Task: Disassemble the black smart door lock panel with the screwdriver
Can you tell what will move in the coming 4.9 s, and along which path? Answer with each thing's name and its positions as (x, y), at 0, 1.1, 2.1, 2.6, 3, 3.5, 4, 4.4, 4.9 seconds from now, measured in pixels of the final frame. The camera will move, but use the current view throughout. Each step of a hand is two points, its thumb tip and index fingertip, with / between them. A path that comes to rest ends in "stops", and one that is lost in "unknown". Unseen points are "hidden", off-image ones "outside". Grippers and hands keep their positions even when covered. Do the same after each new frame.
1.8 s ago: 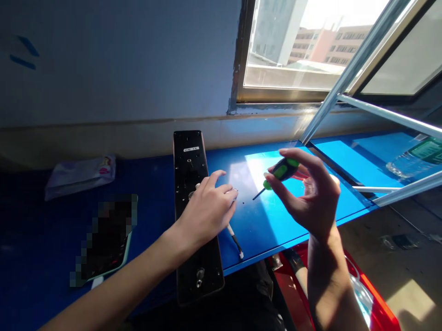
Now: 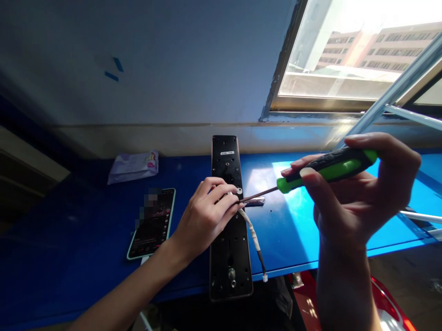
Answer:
green and black screwdriver: (311, 174) (238, 162) (211, 125) (211, 122) (210, 120) (207, 117) (207, 119) (213, 119) (215, 119)
left hand: (239, 202)/(241, 201) (220, 208)/(217, 189) (219, 187)/(215, 163) (217, 187)/(216, 166) (217, 189)/(214, 168) (217, 195)/(210, 171) stops
right hand: (298, 174)/(348, 143) (235, 176)/(253, 122) (215, 141)/(205, 88) (214, 141)/(204, 84) (210, 141)/(202, 85) (224, 115)/(206, 82) (216, 124)/(208, 84) (215, 126)/(212, 84) (216, 124)/(217, 83)

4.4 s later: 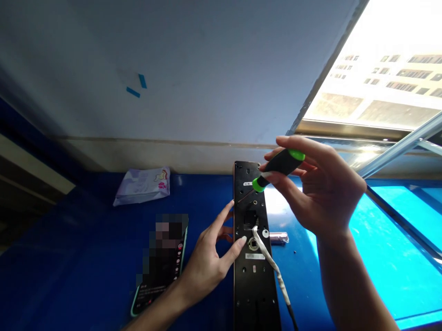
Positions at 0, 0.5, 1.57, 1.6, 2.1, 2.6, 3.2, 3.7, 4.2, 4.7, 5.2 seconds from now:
green and black screwdriver: (269, 174) (273, 175) (277, 175) (278, 175) (282, 180) (277, 186) (272, 179) (277, 178) (311, 170) (304, 170) (308, 174)
left hand: (243, 237)/(233, 202) (242, 236)/(233, 202) (240, 235)/(234, 202) (240, 235)/(234, 202) (233, 226)/(233, 208) (230, 227)/(234, 225) (230, 227)/(232, 228) (233, 229)/(234, 231) (249, 211)/(251, 212) (246, 206)/(252, 206) (248, 209)/(250, 214)
right hand: (265, 176)/(281, 139) (267, 174)/(287, 139) (269, 174)/(288, 141) (270, 174)/(290, 141) (273, 179)/(302, 139) (273, 184)/(300, 142) (268, 190)/(281, 137) (269, 188)/(287, 135) (300, 177)/(322, 136) (296, 179)/(307, 148) (300, 180)/(309, 160)

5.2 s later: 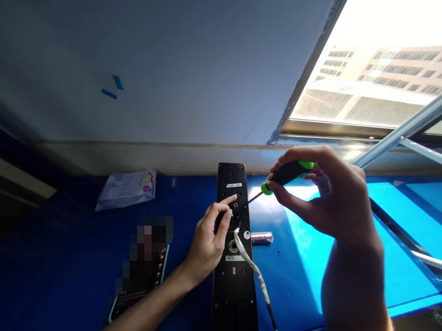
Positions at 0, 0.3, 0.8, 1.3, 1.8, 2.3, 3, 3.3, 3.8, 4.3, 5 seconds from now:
green and black screwdriver: (278, 180) (277, 181) (277, 189) (277, 191) (281, 197) (281, 196) (285, 193) (284, 191) (286, 190) (284, 188) (289, 185)
right hand: (271, 185)/(277, 167) (269, 188)/(275, 171) (272, 193)/(273, 181) (262, 170)/(284, 188) (271, 184)/(271, 185) (275, 183)/(269, 176) (270, 183)/(268, 172) (282, 188)/(266, 162) (272, 187)/(272, 177) (280, 193)/(275, 176) (286, 187)/(284, 172)

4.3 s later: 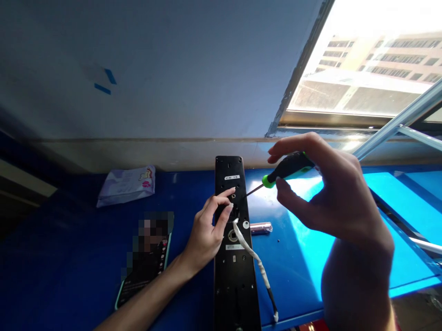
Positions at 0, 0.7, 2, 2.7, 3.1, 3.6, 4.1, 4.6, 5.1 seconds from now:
green and black screwdriver: (279, 174) (284, 171) (278, 163) (242, 174) (226, 177) (219, 181) (213, 175) (220, 177) (217, 168)
left hand: (231, 207)/(232, 207) (231, 207)/(232, 207) (224, 214)/(227, 213) (223, 220)/(226, 221) (223, 221)/(226, 220) (223, 222)/(227, 221) (224, 225)/(227, 225) (223, 226)/(227, 225) (226, 228)/(231, 227)
right hand: (276, 180)/(270, 162) (281, 173)/(278, 158) (277, 160)/(294, 129) (241, 176)/(236, 159) (223, 183)/(221, 158) (221, 186)/(212, 158) (233, 169)/(204, 132) (216, 177)/(213, 152) (234, 163)/(211, 127)

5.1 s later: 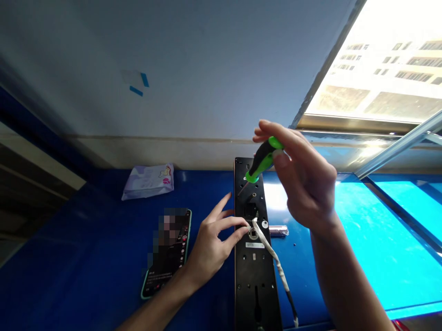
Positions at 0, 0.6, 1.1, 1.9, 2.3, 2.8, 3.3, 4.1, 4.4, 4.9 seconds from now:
green and black screwdriver: (258, 165) (262, 173) (259, 170) (259, 173) (261, 176) (265, 177) (265, 175) (284, 178) (291, 173) (292, 171)
left hand: (246, 226)/(250, 226) (248, 230)/(254, 229) (248, 230)/(254, 230) (248, 231)/(254, 230) (248, 230)/(253, 229) (248, 231)/(253, 229) (245, 228)/(248, 227) (242, 223)/(241, 224) (242, 223)/(241, 224) (245, 230)/(246, 231)
right hand: (272, 162)/(258, 127) (256, 174)/(259, 145) (274, 163)/(257, 129) (264, 172)/(255, 139) (261, 175)/(259, 147) (260, 176)/(261, 149) (261, 174)/(265, 140) (285, 161)/(304, 133) (292, 154)/(311, 126) (294, 146)/(308, 126)

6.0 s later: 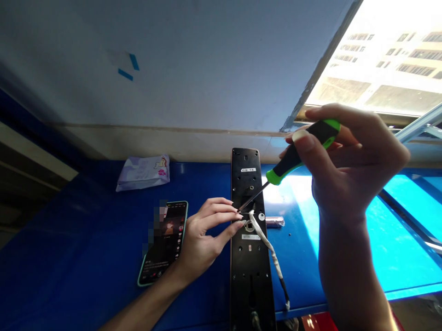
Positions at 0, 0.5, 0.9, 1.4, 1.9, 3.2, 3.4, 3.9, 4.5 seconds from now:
green and black screwdriver: (288, 163) (284, 165) (282, 166) (271, 159) (268, 144) (257, 156) (259, 156) (254, 156) (255, 157)
left hand: (241, 222)/(243, 220) (240, 218)/(238, 218) (240, 219)/(241, 219) (238, 215)/(233, 207) (227, 202)/(231, 198) (238, 208)/(238, 204) stops
right hand: (291, 140)/(306, 110) (284, 144)/(305, 112) (278, 152)/(302, 115) (263, 175)/(292, 100) (261, 158)/(287, 99) (269, 151)/(268, 113) (269, 151)/(265, 117) (266, 155)/(263, 107) (271, 154)/(259, 110)

